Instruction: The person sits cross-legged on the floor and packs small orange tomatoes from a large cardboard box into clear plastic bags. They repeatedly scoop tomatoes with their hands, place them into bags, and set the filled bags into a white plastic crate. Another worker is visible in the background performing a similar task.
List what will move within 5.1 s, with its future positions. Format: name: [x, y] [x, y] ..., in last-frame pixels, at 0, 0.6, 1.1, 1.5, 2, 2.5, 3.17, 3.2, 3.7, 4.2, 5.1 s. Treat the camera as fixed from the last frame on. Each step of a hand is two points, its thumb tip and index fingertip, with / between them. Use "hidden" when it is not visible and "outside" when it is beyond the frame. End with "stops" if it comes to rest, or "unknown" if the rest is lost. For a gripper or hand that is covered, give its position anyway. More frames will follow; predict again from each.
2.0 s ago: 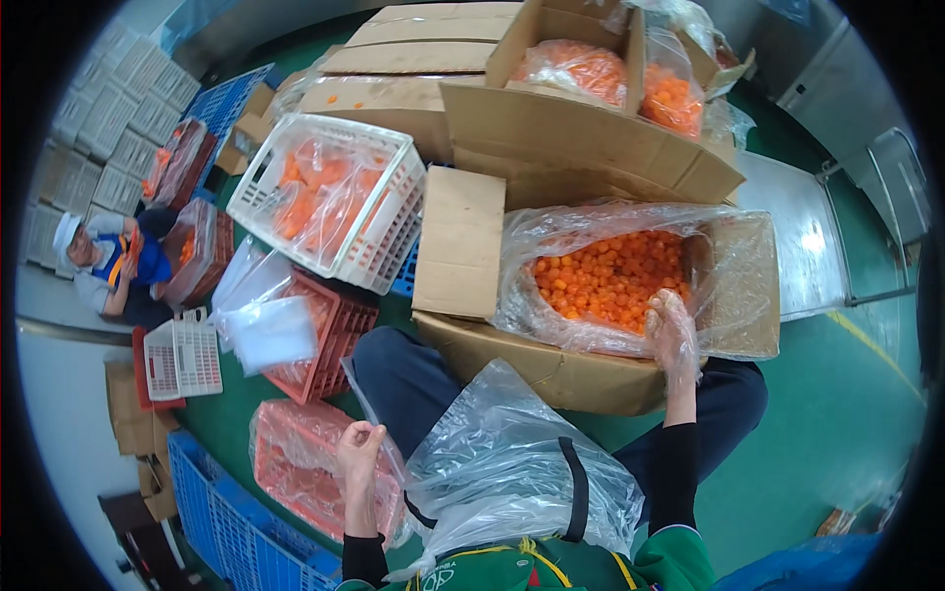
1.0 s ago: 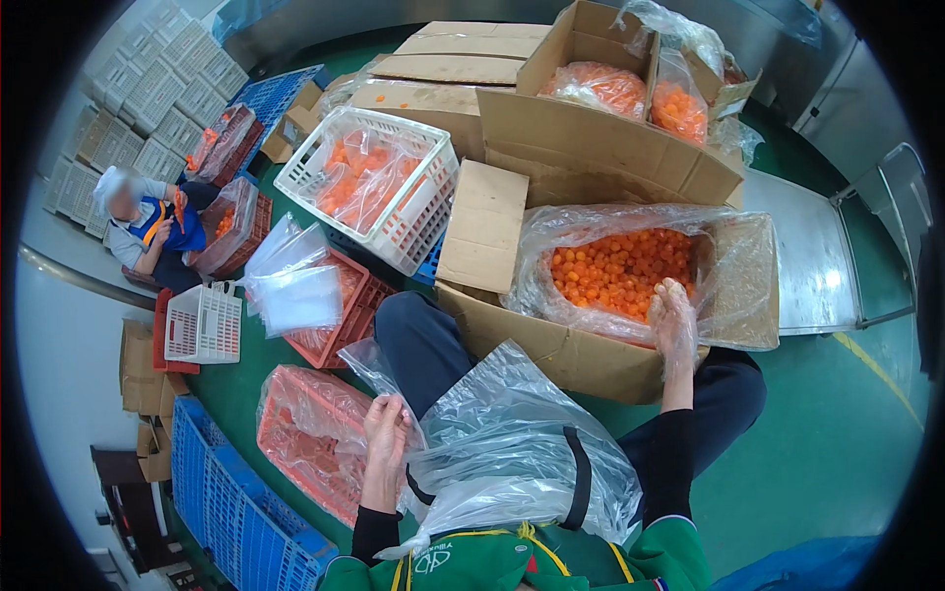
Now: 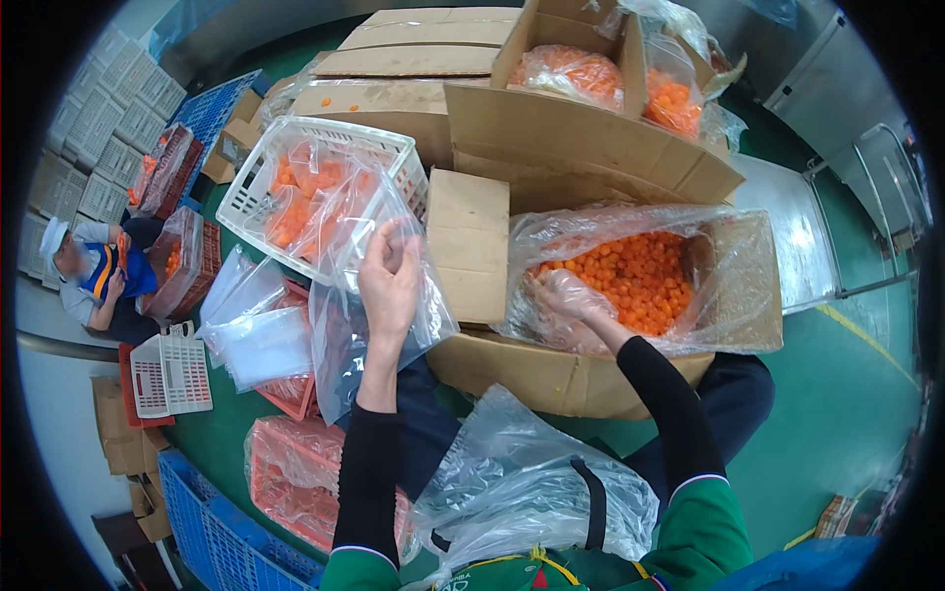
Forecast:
clear plastic zip bag: [376, 303] [380, 286] [404, 284] [399, 279] [411, 279] [413, 278] [411, 279] [412, 280] [412, 274] [419, 261] [457, 240]
large plastic liner bag of tomatoes: [614, 281] [599, 280] [614, 281] [613, 271] [619, 274] [665, 283] [664, 283] [664, 284] [657, 278] [625, 265] [620, 284]
left hand: [414, 243]/[405, 226] [412, 237]/[406, 224] [428, 233]/[423, 221] [426, 230]/[422, 218] [440, 223]/[435, 213] [441, 224]/[437, 214] [440, 224]/[436, 214] [440, 225]/[437, 214] [449, 226]/[444, 215] [453, 226]/[446, 216] [461, 231]/[459, 217]
right hand: [530, 290]/[541, 293] [502, 270]/[508, 273] [498, 288]/[499, 290] [544, 240]/[537, 246] [546, 274]/[547, 273] [727, 238]/[721, 232] [748, 241]/[742, 235] [747, 239]/[740, 234] [720, 225]/[713, 217] [565, 211]/[559, 214] [551, 347]/[551, 339]

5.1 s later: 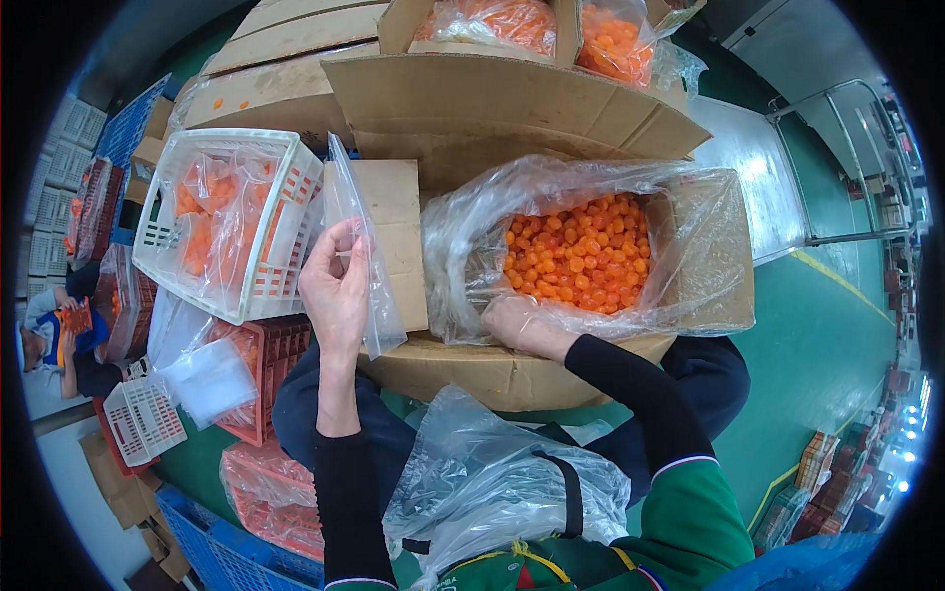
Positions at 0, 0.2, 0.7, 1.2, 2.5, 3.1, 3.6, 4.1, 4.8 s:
clear plastic zip bag: [359, 251] [361, 251] [359, 254] [362, 254] [364, 249] [377, 258] [439, 265] [445, 271] [469, 274]
left hand: [361, 240]/[358, 223] [363, 239]/[361, 222] [364, 241]/[360, 222] [366, 240]/[363, 223] [370, 232]/[366, 217] [411, 244]/[410, 228] [502, 281]/[501, 251] [476, 278]/[486, 247] [494, 282]/[506, 252]
right hand: [496, 331]/[496, 322] [498, 331]/[503, 329] [549, 241]/[554, 236] [556, 249]/[557, 250] [489, 164]/[488, 156] [541, 184]/[533, 177] [531, 236]/[532, 232] [607, 282]/[601, 278] [602, 267]/[607, 260]

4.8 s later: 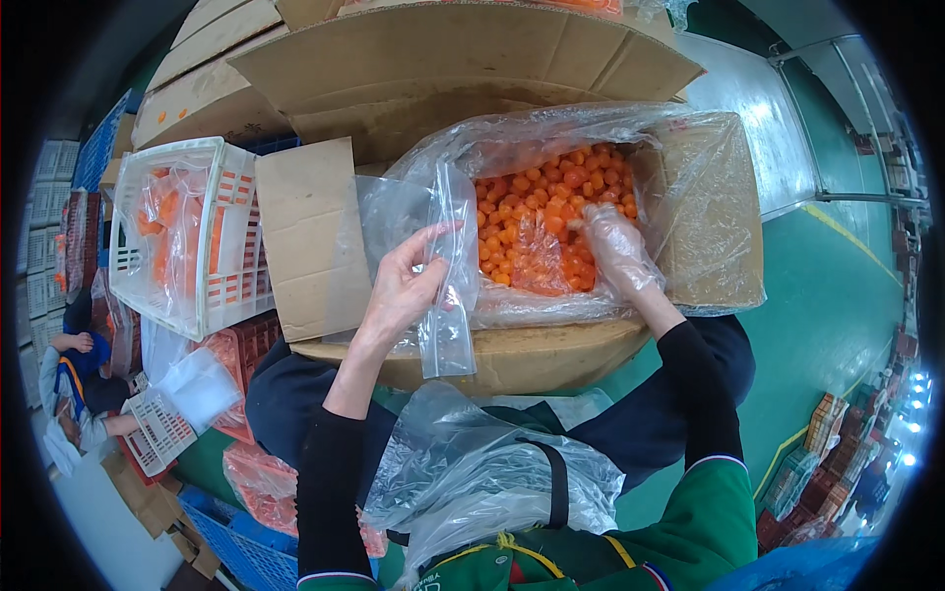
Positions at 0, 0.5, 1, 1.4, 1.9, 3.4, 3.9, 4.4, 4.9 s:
clear plastic zip bag: [413, 259] [410, 258] [376, 276] [406, 258] [424, 246] [373, 245] [379, 239] [383, 236] [407, 249]
left hand: [442, 265]/[455, 227] [439, 262]/[451, 224] [389, 258]/[398, 206] [455, 305]/[473, 243] [460, 298]/[458, 285] [452, 271]/[441, 261] [455, 269]/[443, 257] [456, 268]/[443, 258] [462, 271]/[454, 245]
right hand: [582, 229]/[588, 220] [541, 297]/[557, 276] [541, 294]/[531, 288] [547, 275]/[529, 253] [519, 334]/[518, 323] [533, 313]/[527, 303] [524, 320]/[528, 302] [517, 322]/[524, 313] [578, 209]/[592, 221]

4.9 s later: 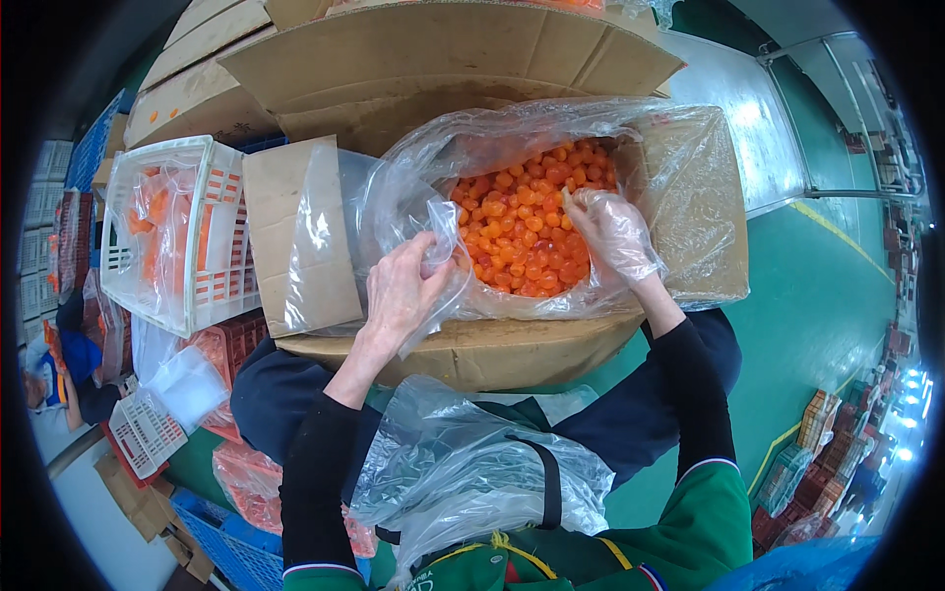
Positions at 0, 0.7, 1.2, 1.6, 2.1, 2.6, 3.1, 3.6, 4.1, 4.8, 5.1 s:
clear plastic zip bag: [391, 244] [411, 255] [406, 268] [391, 251] [405, 248] [423, 263] [417, 274] [430, 274] [432, 263] stops
handful of orange tomatoes: hidden hidden [556, 215] [532, 231] [496, 257] [449, 291] [413, 269] [418, 269] [416, 260] [422, 258] hidden
handful of orange tomatoes: hidden hidden hidden hidden hidden hidden hidden hidden [586, 197] [523, 244] [420, 254]
left hand: [446, 265]/[438, 240] [399, 259]/[423, 214] [363, 281]/[386, 239] [341, 254]/[362, 209] [378, 251]/[387, 205] [407, 257]/[416, 226] [388, 256]/[391, 246] [399, 250]/[395, 234] [399, 254]/[417, 232] [403, 254]/[421, 200] [392, 258]/[413, 201]
right hand: [562, 204]/[577, 216] [576, 211]/[570, 200] [580, 178]/[543, 185] [585, 162]/[580, 164] [567, 171]/[573, 166] [466, 256]/[449, 251] [419, 322]/[413, 295] [534, 191]/[553, 176] [604, 176]/[591, 173] [566, 209]/[523, 195] [482, 234]/[476, 209]

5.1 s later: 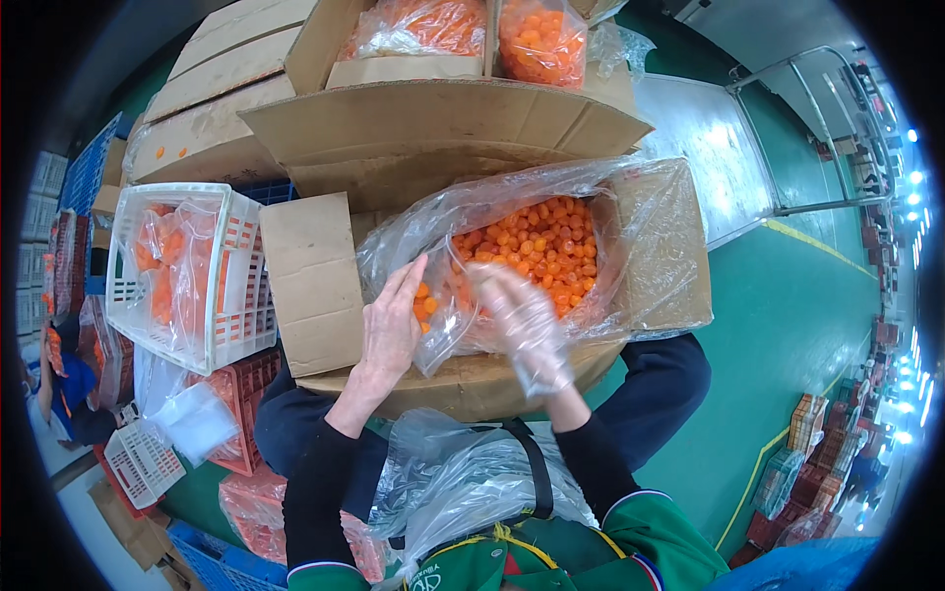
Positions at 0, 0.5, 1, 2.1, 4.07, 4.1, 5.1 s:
left hand: [403, 306]/[421, 257] [406, 297]/[422, 254] [420, 295]/[431, 256] [414, 300]/[429, 261] [427, 298]/[422, 260] stops
right hand: [484, 288]/[477, 265] [526, 258]/[539, 241] [573, 238]/[549, 231] [529, 262]/[537, 245] [514, 251]/[489, 244] [504, 254]/[482, 247] [521, 263]/[524, 263]

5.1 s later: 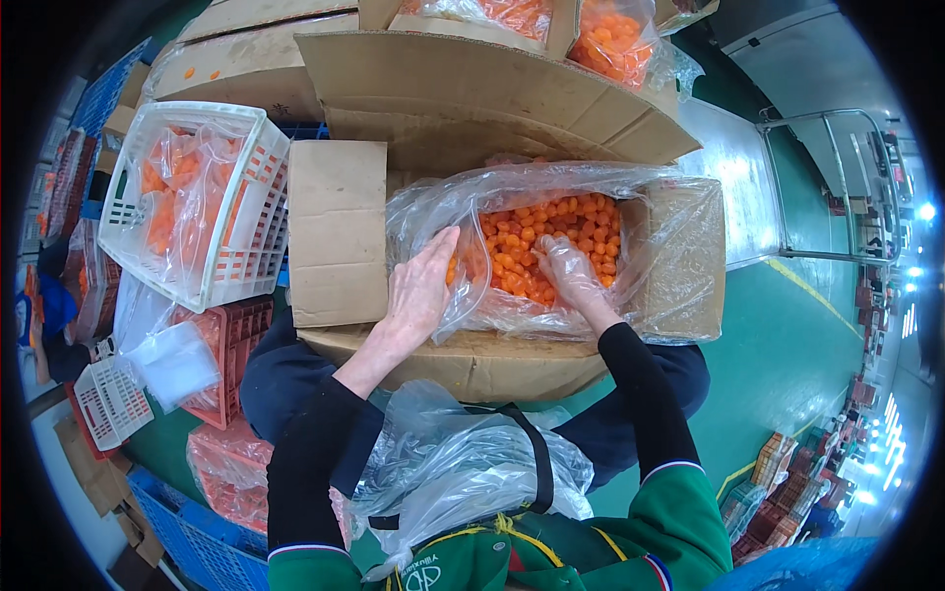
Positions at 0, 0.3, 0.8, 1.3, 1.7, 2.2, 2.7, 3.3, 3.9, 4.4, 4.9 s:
handful of orange tomatoes: hidden hidden hidden hidden hidden [585, 247] [564, 265] hidden hidden hidden hidden
right hand: [540, 250]/[542, 251] [537, 266]/[537, 258] [562, 225]/[520, 229] [522, 234]/[517, 221] [569, 216]/[586, 210] [602, 226]/[586, 218] [577, 235]/[562, 227] [532, 250]/[528, 257] [552, 206]/[568, 204] [578, 214]/[576, 213] [567, 225]/[534, 222]

